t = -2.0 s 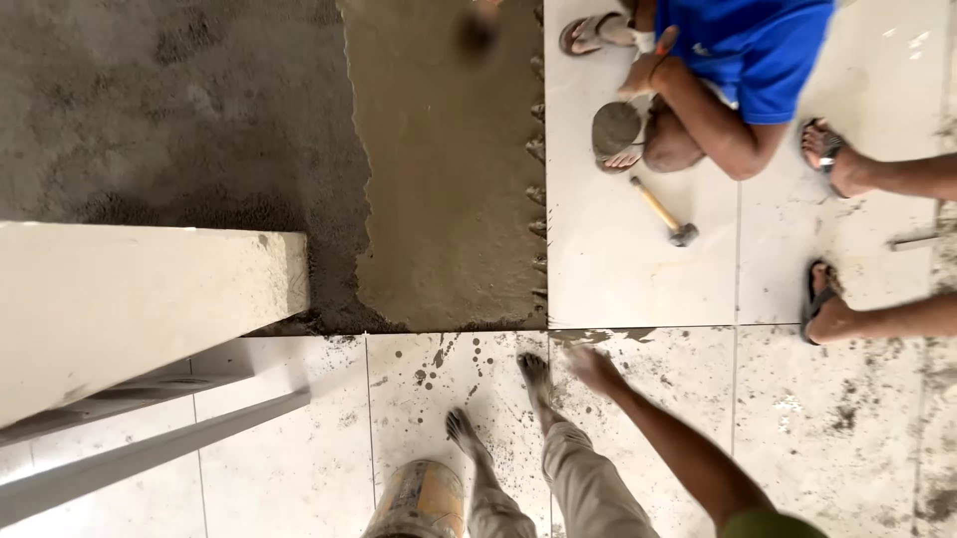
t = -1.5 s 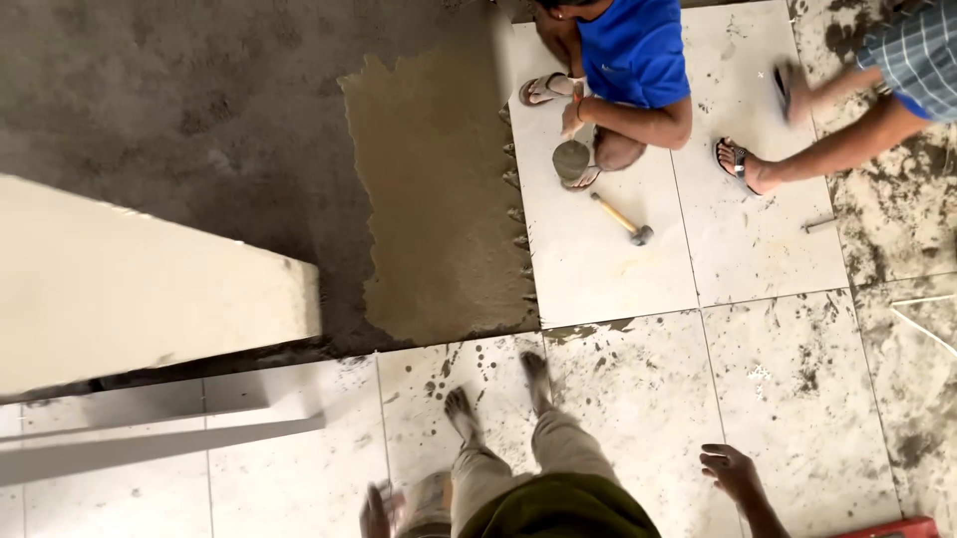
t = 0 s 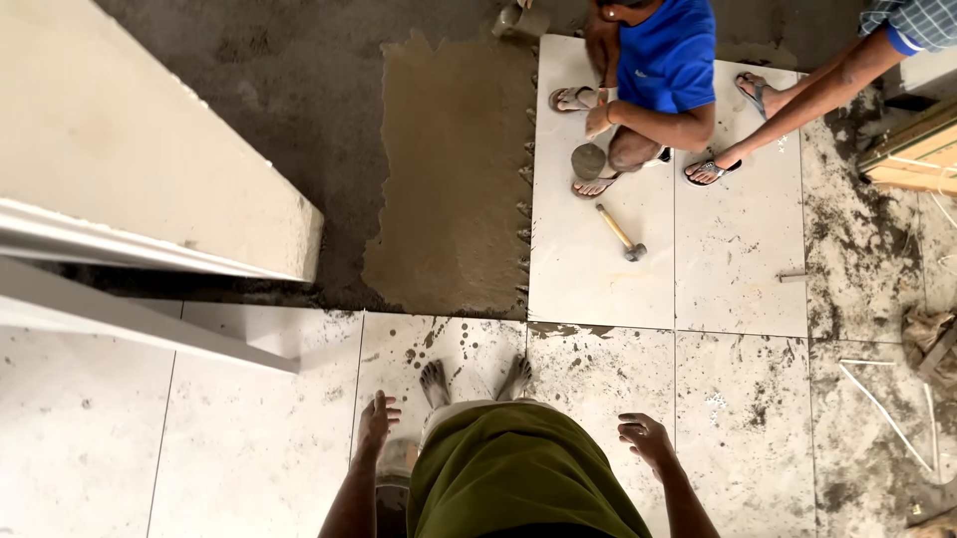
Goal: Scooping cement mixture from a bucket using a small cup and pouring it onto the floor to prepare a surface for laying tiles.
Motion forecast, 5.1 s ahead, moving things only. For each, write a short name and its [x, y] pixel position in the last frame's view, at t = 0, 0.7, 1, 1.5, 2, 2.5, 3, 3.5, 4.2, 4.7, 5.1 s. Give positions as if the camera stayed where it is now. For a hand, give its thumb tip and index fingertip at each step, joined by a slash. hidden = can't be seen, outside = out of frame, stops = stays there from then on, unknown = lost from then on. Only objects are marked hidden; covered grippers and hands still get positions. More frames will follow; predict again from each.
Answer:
left hand: [379, 389]/[395, 397] [392, 387]/[408, 393] [395, 390]/[411, 398] [396, 392]/[413, 400] [402, 395]/[417, 404] [409, 403]/[424, 412] [402, 411]/[419, 419] [406, 402]/[425, 410] [408, 409]/[425, 418] stops
right hand: [619, 428]/[620, 416] [615, 432]/[615, 418] [614, 433]/[615, 420] [612, 434]/[612, 420] [612, 438]/[611, 424] [612, 441]/[612, 427] [603, 432]/[603, 420] stops

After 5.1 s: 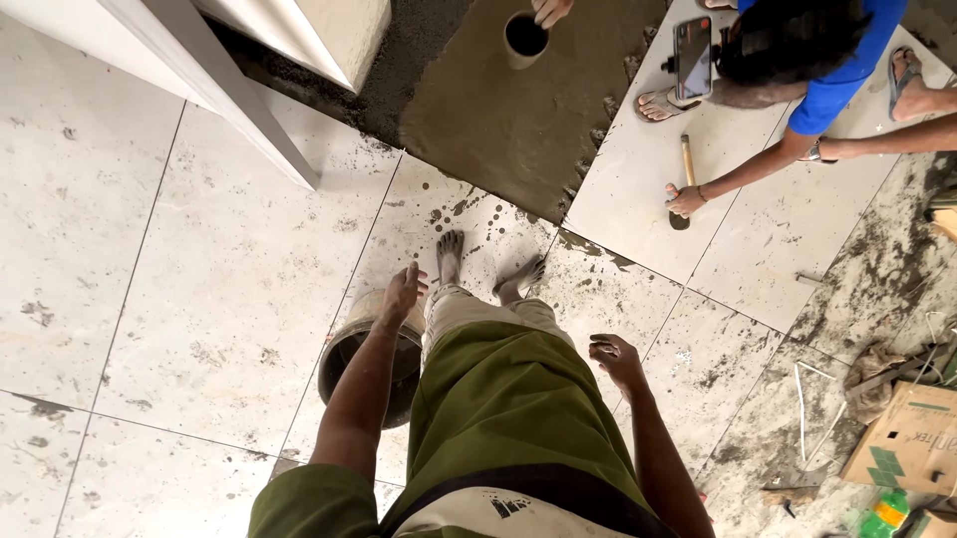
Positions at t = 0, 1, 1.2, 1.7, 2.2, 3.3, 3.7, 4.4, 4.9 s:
small cement-coated cup with handle: [525, 39] [525, 39] [525, 39] [525, 39] [525, 39] [525, 39] [525, 39] [536, 167] [542, 167]
left hand: [414, 262]/[425, 274] [417, 263]/[431, 276] [419, 264]/[432, 277] [417, 264]/[430, 277] [441, 282]/[439, 280] [523, 294]/[513, 290] [499, 322]/[492, 323] [517, 315]/[503, 299] [515, 309]/[502, 292]
right hand: [589, 349]/[591, 338] [592, 346]/[595, 336] [593, 346]/[594, 335] [594, 345]/[594, 334] [614, 353]/[616, 341] [607, 344]/[603, 332] [587, 291]/[591, 278] [541, 229]/[540, 209] [543, 252]/[551, 245]

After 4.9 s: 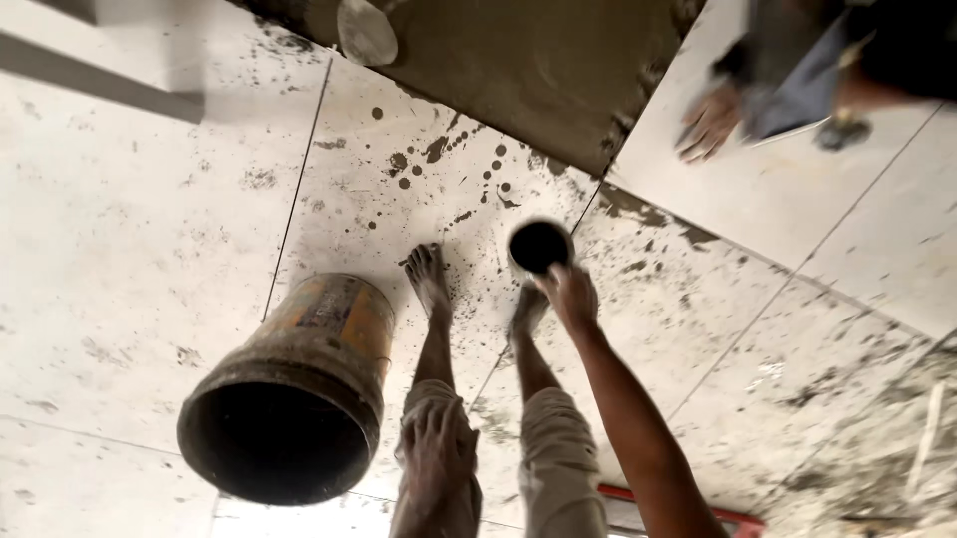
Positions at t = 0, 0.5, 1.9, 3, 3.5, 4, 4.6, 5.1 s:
small cement-coated cup with handle: [540, 250] outside outside outside outside outside outside outside
left hand: [475, 433]/[455, 398] [401, 475]/[382, 444] outside outside outside outside/[304, 531] stops
right hand: [539, 281]/[554, 267] outside outside outside outside outside outside outside

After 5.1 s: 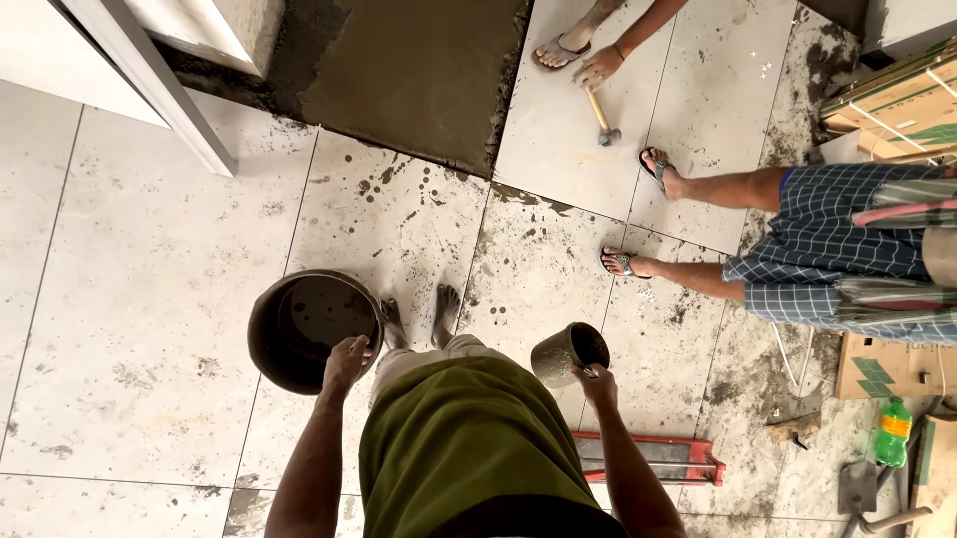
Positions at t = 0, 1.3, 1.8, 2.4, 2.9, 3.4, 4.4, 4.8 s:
small cement-coated cup with handle: [570, 354] [571, 340] [573, 341] [513, 278] [516, 268] [519, 259] [470, 282] [483, 307]
left hand: [363, 337]/[366, 339] [354, 343]/[356, 344] [358, 360]/[361, 356] [331, 394]/[339, 398] [386, 426]/[388, 423] [392, 458]/[397, 455] [296, 447]/[302, 446] [265, 417]/[276, 411]
right hand: [571, 366]/[584, 364] [572, 355]/[587, 351] [576, 350]/[597, 343] [521, 288]/[533, 282] unknown

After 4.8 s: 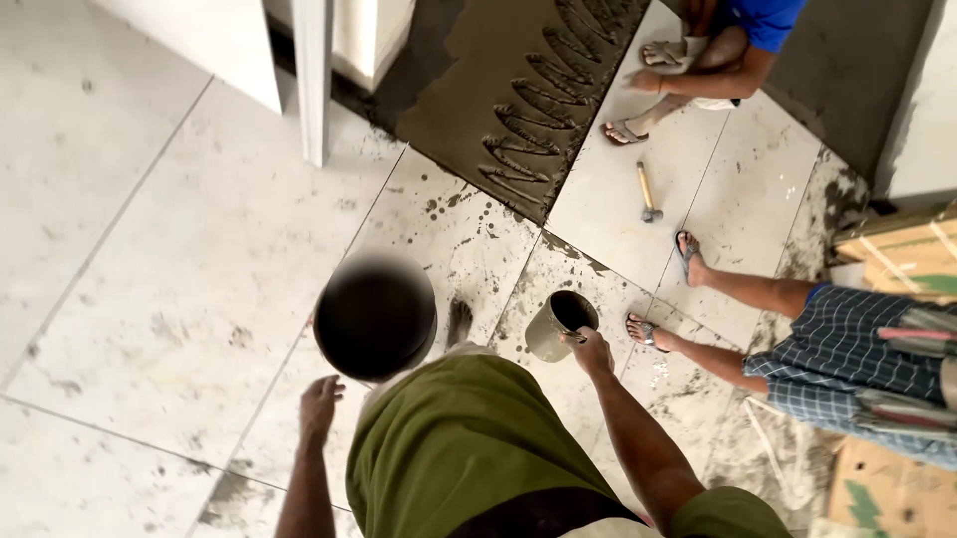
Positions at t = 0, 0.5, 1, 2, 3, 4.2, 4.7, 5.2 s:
small cement-coated cup with handle: [561, 324] [550, 314] [550, 318] [500, 284] [424, 290] [389, 263] stops
left hand: [333, 375]/[339, 373] [340, 378]/[346, 378] [345, 378]/[349, 377] [343, 384]/[349, 383] [324, 391]/[330, 390] [335, 316]/[335, 319] [318, 269]/[315, 269] [320, 270]/[319, 269]
right hand: [561, 336]/[572, 337] [551, 329]/[566, 322] [548, 331]/[564, 325] [504, 308]/[513, 303] [429, 310]/[441, 296] [391, 273]/[405, 261] [381, 265]/[389, 260] [387, 260]/[387, 252]

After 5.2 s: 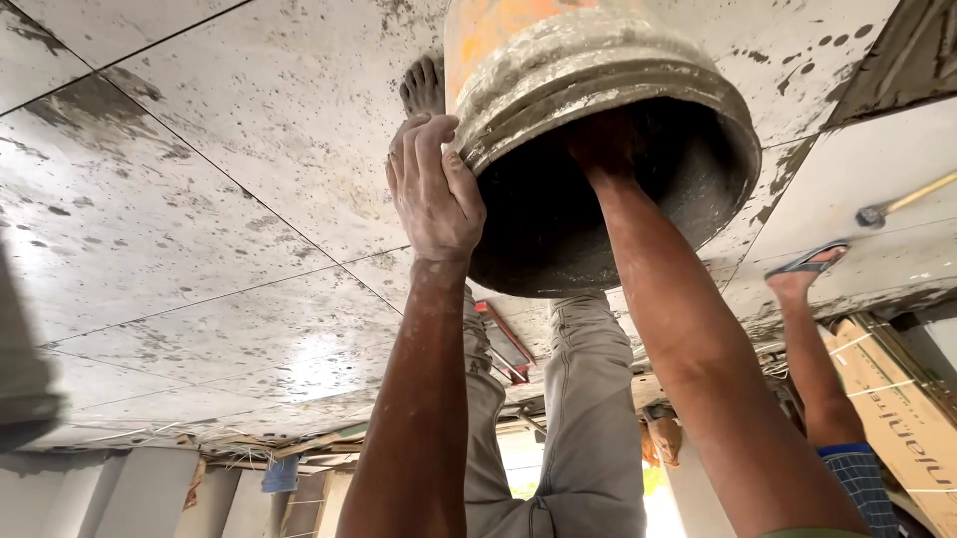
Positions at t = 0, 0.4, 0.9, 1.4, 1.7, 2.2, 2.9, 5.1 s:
small cement-coated cup with handle: [563, 200] [553, 168] [560, 240] [539, 177] [541, 179] [545, 182] [552, 188] [896, 414]
left hand: [452, 151]/[451, 121] [454, 145]/[453, 117] [455, 149]/[455, 121] [454, 145]/[453, 116] [449, 154]/[446, 127] [436, 154]/[441, 135] [409, 152]/[411, 133] unknown
right hand: [560, 105]/[575, 80] [552, 154]/[582, 131] [571, 206]/[609, 167] [541, 141]/[584, 88] [557, 112]/[573, 85] [552, 112]/[577, 83] [559, 244]/[578, 232] [837, 425]/[854, 424]

